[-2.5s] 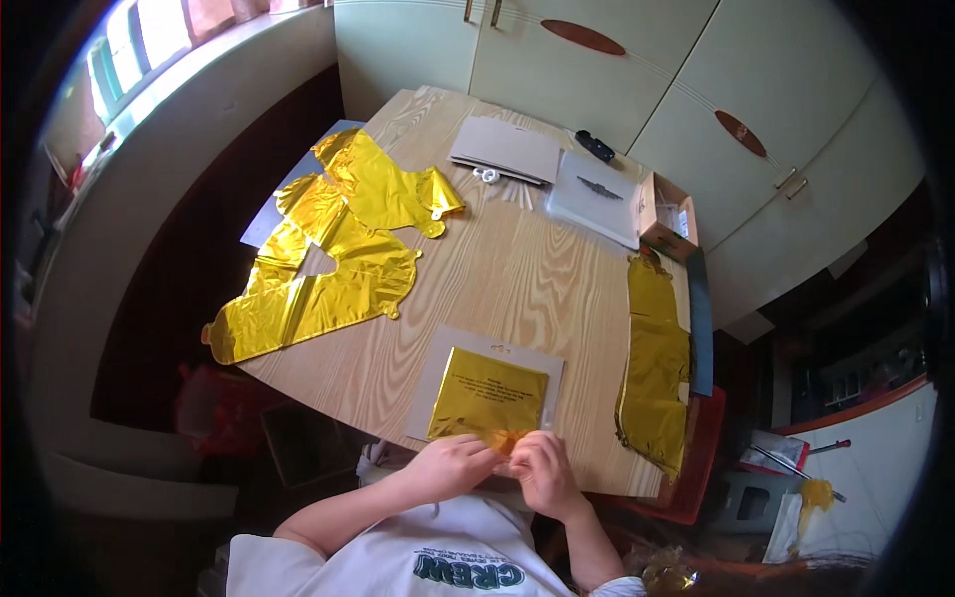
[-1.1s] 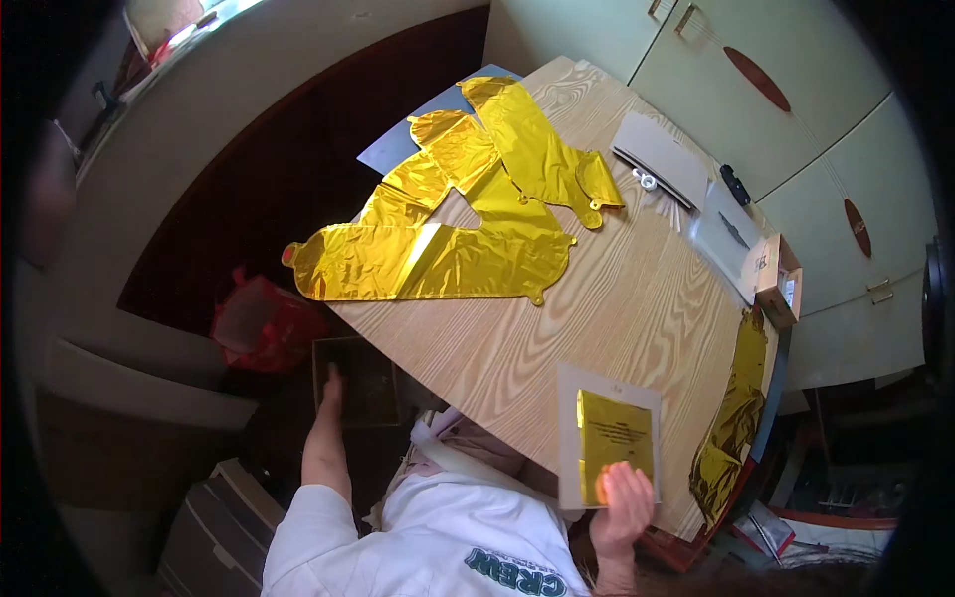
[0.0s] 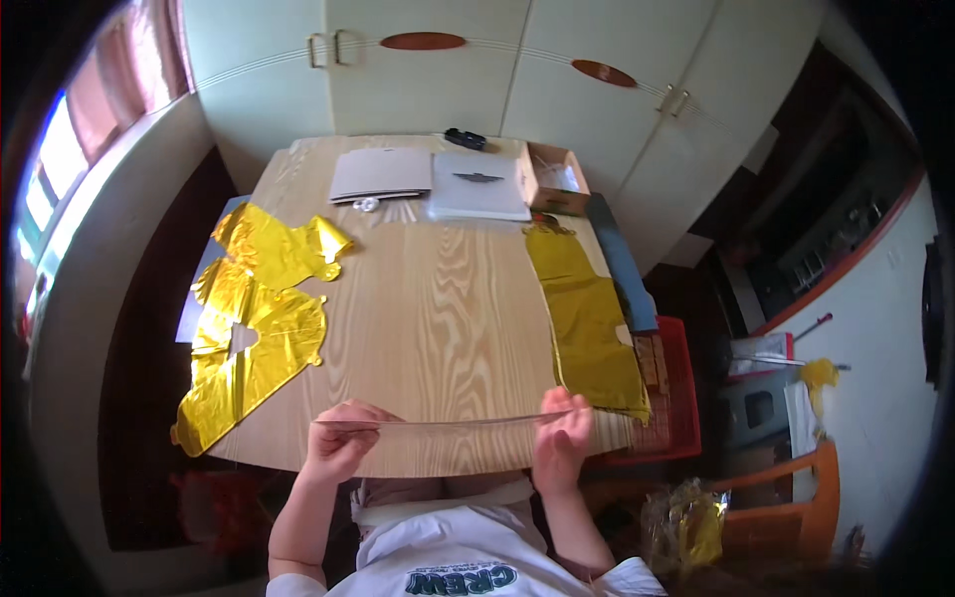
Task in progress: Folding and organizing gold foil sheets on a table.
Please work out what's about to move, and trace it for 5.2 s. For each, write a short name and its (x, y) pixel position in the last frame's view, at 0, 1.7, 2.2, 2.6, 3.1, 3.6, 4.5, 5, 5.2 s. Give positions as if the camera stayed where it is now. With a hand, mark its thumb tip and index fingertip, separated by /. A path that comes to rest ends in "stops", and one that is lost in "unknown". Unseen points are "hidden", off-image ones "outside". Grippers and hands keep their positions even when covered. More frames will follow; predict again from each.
packaged gold foil with backing card: (448, 422) (615, 448) (610, 439) (614, 414) (613, 421) hidden hidden hidden hidden
left hand: (377, 435)/(379, 425) (360, 426)/(369, 422) (350, 436)/(361, 431) (347, 437)/(356, 433) (354, 421)/(365, 416) (313, 406)/(308, 386) (316, 371)/(293, 335) stops
right hand: (551, 435)/(569, 391) (624, 446)/(623, 446) (631, 402)/(635, 394) (617, 373)/(607, 378) (623, 378)/(608, 384) (698, 382)/(687, 375) (316, 359)/(307, 336) (316, 355)/(315, 333) (311, 360)/(304, 341)

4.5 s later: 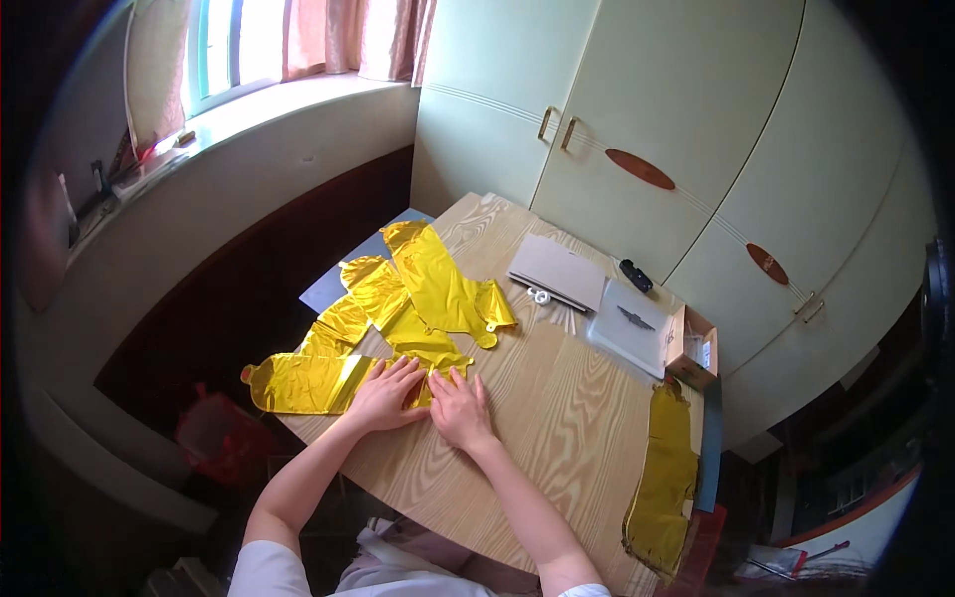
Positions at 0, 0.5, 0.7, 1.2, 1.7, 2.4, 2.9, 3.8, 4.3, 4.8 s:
gold foil letter A balloon: (395, 349) (397, 347) (393, 348) (398, 351) (395, 347) (400, 350) (400, 350) (398, 348) (384, 350) (371, 336)
left hand: (427, 412)/(422, 370) (423, 409)/(418, 368) (419, 409)/(417, 368) (393, 374)/(395, 368) (393, 372)/(392, 369) (397, 390)/(388, 387) (407, 396)/(391, 392) (401, 378)/(391, 382) (371, 350)/(366, 360) (341, 325)/(332, 332)
right hand: (432, 402)/(433, 378) (434, 400)/(442, 379) (428, 401)/(428, 381) (444, 393)/(461, 356) (437, 396)/(442, 373) (421, 400)/(438, 380) (406, 390)/(428, 383) (431, 387)/(448, 370) (439, 395)/(458, 369) (437, 396)/(455, 367)

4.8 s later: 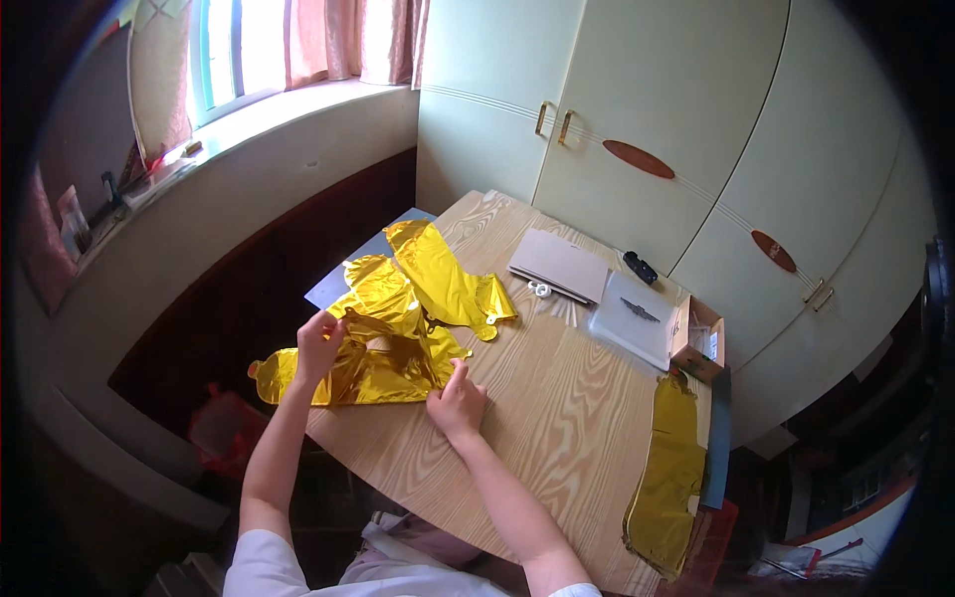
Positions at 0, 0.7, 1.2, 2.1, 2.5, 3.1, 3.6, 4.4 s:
gold foil letter A balloon: (373, 331) (359, 318) (352, 311) (314, 294) (295, 274) (280, 248) (253, 202) (224, 171)
left hand: (343, 320)/(335, 327) (320, 294)/(310, 299) (326, 290)/(317, 292) (269, 238)/(263, 247) (244, 203)/(237, 210) (219, 171)/(211, 178) (188, 144)/(180, 153) (145, 111)/(140, 117)
right hand: (438, 389)/(455, 360) (439, 387)/(454, 360) (402, 392)/(411, 364) (405, 394)/(421, 363) unknown

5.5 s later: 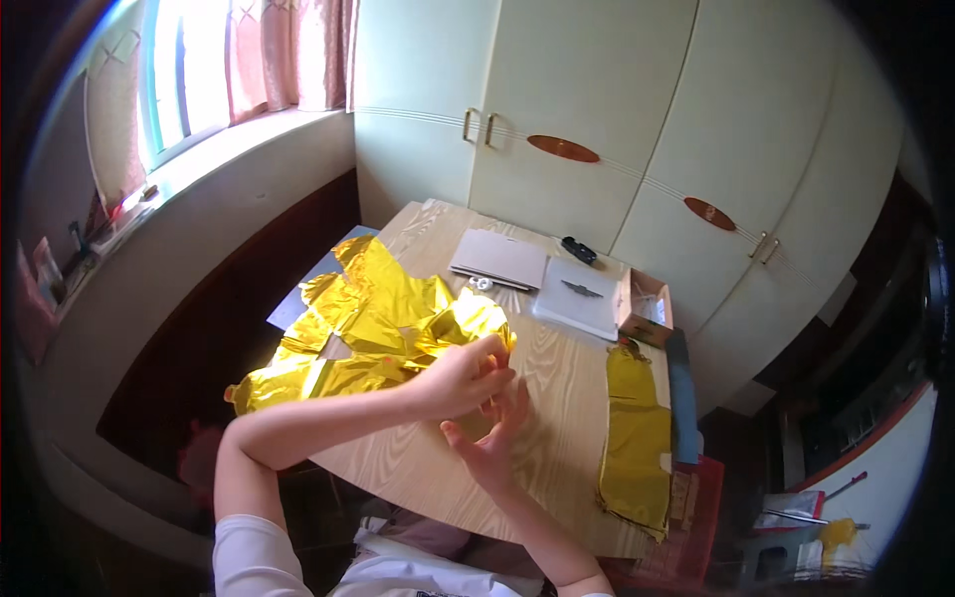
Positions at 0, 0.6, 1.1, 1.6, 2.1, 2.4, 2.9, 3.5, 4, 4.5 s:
gold foil letter A balloon: (433, 340) (498, 376) (397, 353) (528, 419) (516, 418) (526, 423) stops
long gold foil letter balloon: (637, 436) (637, 436) (637, 436) (637, 436) (637, 436) (637, 436) (633, 434) (634, 435) (635, 435) (719, 375)
left hand: (509, 374)/(499, 370) (426, 370)/(425, 354) (336, 334)/(319, 316) (531, 411)/(536, 373) (480, 444)/(489, 395) (485, 437)/(497, 387) (476, 448)/(493, 394) (590, 475)/(603, 458) (586, 479)/(598, 461) (595, 489)/(604, 481)
right hand: (439, 429)/(514, 382) (487, 402)/(517, 372) (451, 459)/(446, 439) (570, 434)/(563, 436) (582, 452)/(589, 438) (608, 477)/(628, 441) (618, 468)/(623, 453) (624, 462)/(623, 454) (667, 424)/(657, 425) (768, 374)/(760, 372)

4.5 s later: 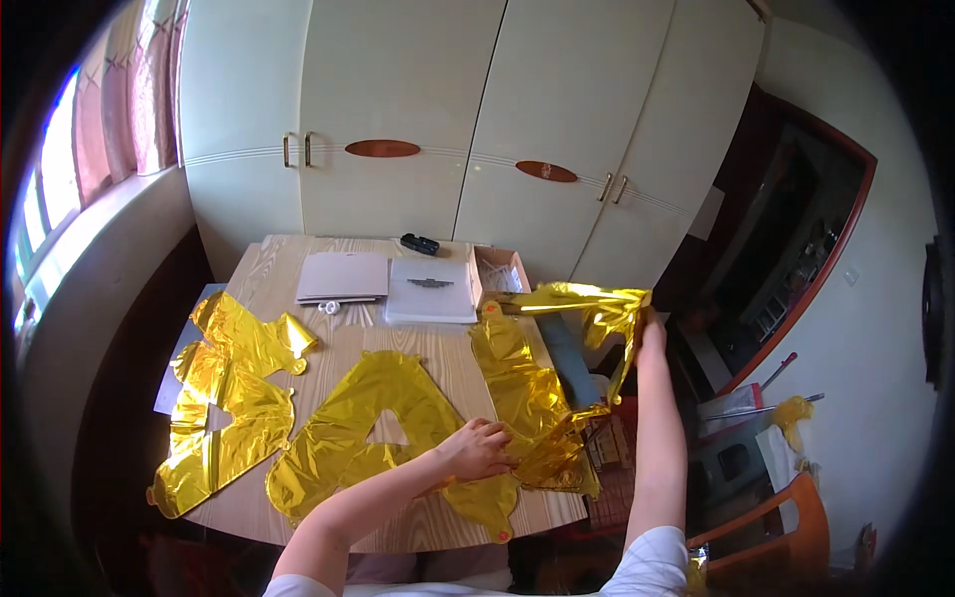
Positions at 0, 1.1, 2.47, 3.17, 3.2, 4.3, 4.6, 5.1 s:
long gold foil letter balloon: (597, 321) (408, 433) (399, 441) (400, 443) (400, 443) (395, 438) stops
left hand: (508, 470)/(515, 459) (380, 413)/(362, 386) (397, 444)/(393, 404) stops
right hand: (648, 305)/(639, 305) (396, 489)/(402, 480) (455, 462)/(455, 438) (449, 460)/(448, 442) (448, 458)/(448, 440) (446, 452)/(448, 427) (433, 425)/(443, 427) (435, 422)/(453, 431)

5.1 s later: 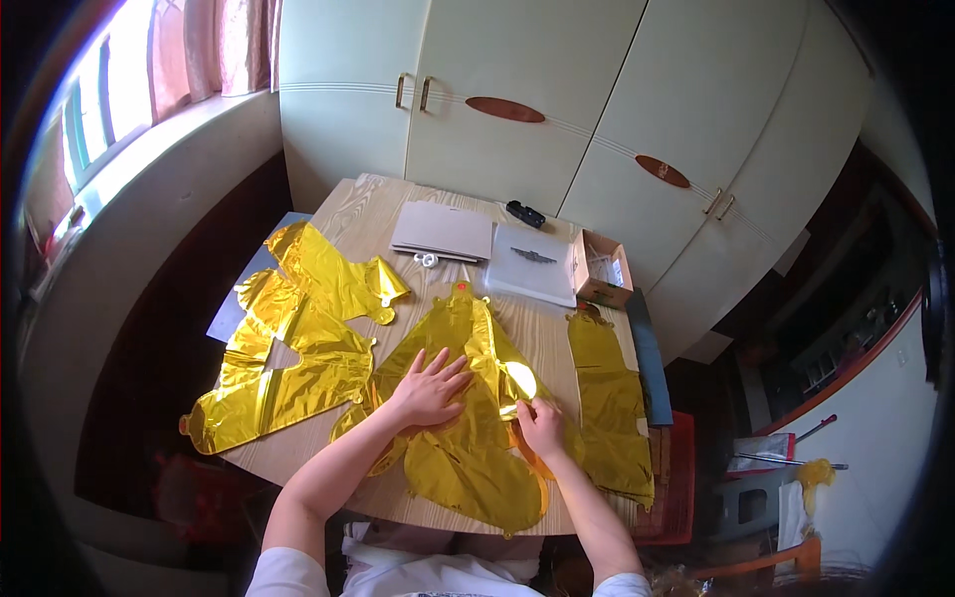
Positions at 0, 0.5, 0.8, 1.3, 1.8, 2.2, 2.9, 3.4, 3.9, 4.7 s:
right hand: (517, 402)/(532, 414) (524, 427)/(538, 413) (515, 530)/(514, 490) (505, 524)/(507, 492) (523, 509)/(517, 488) (528, 511)/(515, 492) (537, 496)/(523, 484) (539, 497)/(525, 485) (541, 502)/(527, 488) (542, 526)/(527, 498)

